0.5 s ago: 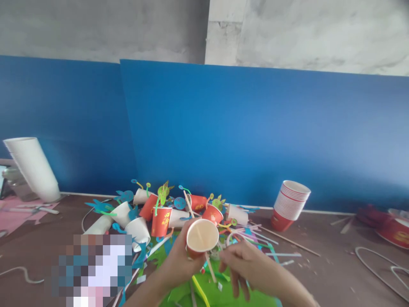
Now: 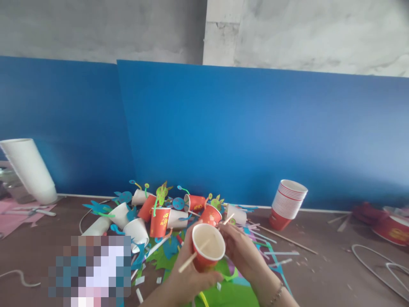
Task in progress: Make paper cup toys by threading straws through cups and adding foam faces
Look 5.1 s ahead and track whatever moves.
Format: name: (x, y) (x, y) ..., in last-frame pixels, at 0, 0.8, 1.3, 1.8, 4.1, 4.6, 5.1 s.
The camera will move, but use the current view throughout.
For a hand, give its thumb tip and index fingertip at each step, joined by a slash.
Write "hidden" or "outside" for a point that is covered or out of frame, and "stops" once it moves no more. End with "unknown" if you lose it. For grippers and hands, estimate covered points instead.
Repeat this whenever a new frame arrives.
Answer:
red paper cup: (207, 247) (199, 247) (196, 252) (198, 240) (184, 224) (174, 218) (170, 217)
wooden stick: (206, 244) (218, 231) (219, 232) (201, 235) (211, 261) (202, 263) (194, 265)
black-handled scissors: (192, 297) (192, 297) (192, 297) (192, 297) (192, 297) (192, 297) (185, 303)
left hand: (221, 278)/(210, 226) (211, 271)/(202, 227) (208, 273)/(203, 234) (212, 264)/(202, 226) (185, 220)/(183, 210) (171, 213)/(176, 212) (166, 210)/(177, 215)

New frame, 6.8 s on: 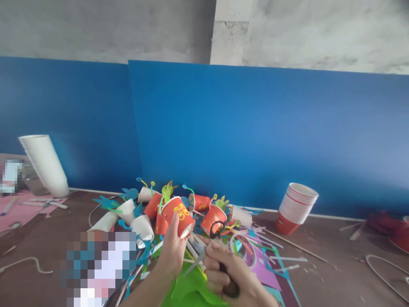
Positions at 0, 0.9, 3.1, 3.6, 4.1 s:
red paper cup: hidden (181, 221) hidden hidden (176, 212)
black-handled scissors: (211, 254) (198, 273) (217, 243) (217, 244) (201, 304)
right hand: (203, 246)/(193, 243) (206, 268)/(193, 243) (202, 248)/(192, 238) (206, 256)/(195, 243) (213, 283)/(204, 284)

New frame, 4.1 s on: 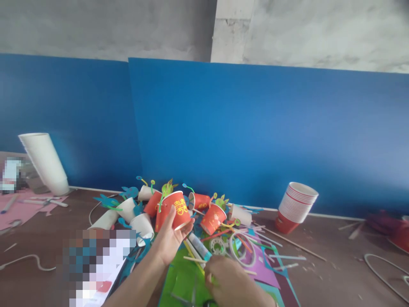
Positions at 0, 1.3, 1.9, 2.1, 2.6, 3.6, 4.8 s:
red paper cup: (176, 211) (196, 236) (196, 236) (196, 236) (196, 237) (197, 239) (211, 250)
wooden stick: (208, 263) (229, 271) (231, 273) (231, 273) (231, 273) (232, 274) (224, 256)
left hand: (178, 205)/(183, 210) (193, 234)/(191, 217) (193, 235)/(191, 217) (194, 236)/(191, 217) (193, 234)/(191, 218) (194, 236)/(193, 219) (204, 245)/(206, 230)
right hand: (213, 280)/(203, 281) (212, 253)/(212, 262) (213, 256)/(211, 263) (213, 255)/(211, 263) (213, 255)/(211, 264) (212, 253)/(212, 263) (230, 234)/(228, 248)

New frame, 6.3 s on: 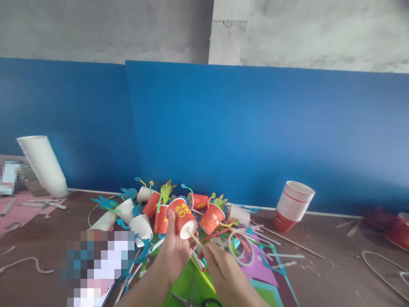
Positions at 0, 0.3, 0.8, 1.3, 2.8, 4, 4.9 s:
red paper cup: (182, 217) (181, 217) (182, 217) (196, 226) (203, 235) (163, 199) (175, 237)
wooden stick: (202, 246) (202, 245) (203, 252) (272, 230) (239, 253) hidden (213, 291)
left hand: (172, 211)/(191, 222) (173, 209)/(192, 219) (183, 213)/(188, 213) (201, 235)/(191, 213) (205, 245)/(199, 221) (170, 202)/(167, 195) (169, 241)/(168, 233)
right hand: (205, 246)/(202, 265) (205, 246)/(203, 263) (209, 253)/(206, 268) (261, 225)/(258, 224) (222, 247)/(219, 242) (242, 272)/(237, 282) (234, 235)/(228, 237)

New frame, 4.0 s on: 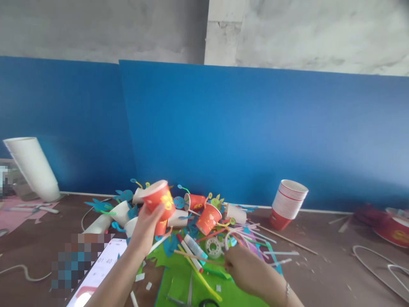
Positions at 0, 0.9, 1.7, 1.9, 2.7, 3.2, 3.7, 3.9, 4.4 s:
red paper cup: (159, 200) (172, 239) (170, 242) (172, 240) (171, 233) stops
yellow straw: (200, 275) (200, 275) (200, 275) (200, 275) (199, 237) (204, 248) stops
red straw: (213, 235) (216, 235) (191, 266) (195, 256) (213, 230) (209, 237) (212, 236) stops
left hand: (166, 203)/(164, 196) (166, 243)/(164, 235) (167, 241)/(173, 228) (170, 238)/(172, 235) (194, 225)/(194, 231) (206, 234)/(206, 242) (206, 234)/(207, 240) (207, 235)/(208, 241) (208, 236)/(207, 244)
right hand: (239, 271)/(234, 282) (231, 235)/(225, 237) (207, 274)/(206, 276) (214, 266)/(210, 270) (206, 247)/(210, 251) (200, 246)/(215, 256) (204, 248)/(218, 255) (202, 246)/(218, 255) (200, 246)/(211, 260)

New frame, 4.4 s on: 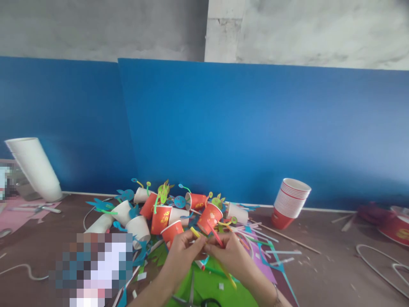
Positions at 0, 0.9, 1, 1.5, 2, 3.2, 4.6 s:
yellow straw: (206, 246) (201, 241) (201, 241) (202, 242) (200, 240) (196, 236) (197, 236)
red straw: (215, 235) (214, 235) (214, 235) (213, 237) (211, 239) stops
right hand: (202, 245)/(213, 259) (200, 248)/(212, 262) (202, 249)/(211, 262) (206, 249)/(220, 259) (210, 252)/(222, 258) (200, 250)/(216, 265) (200, 247)/(208, 265)

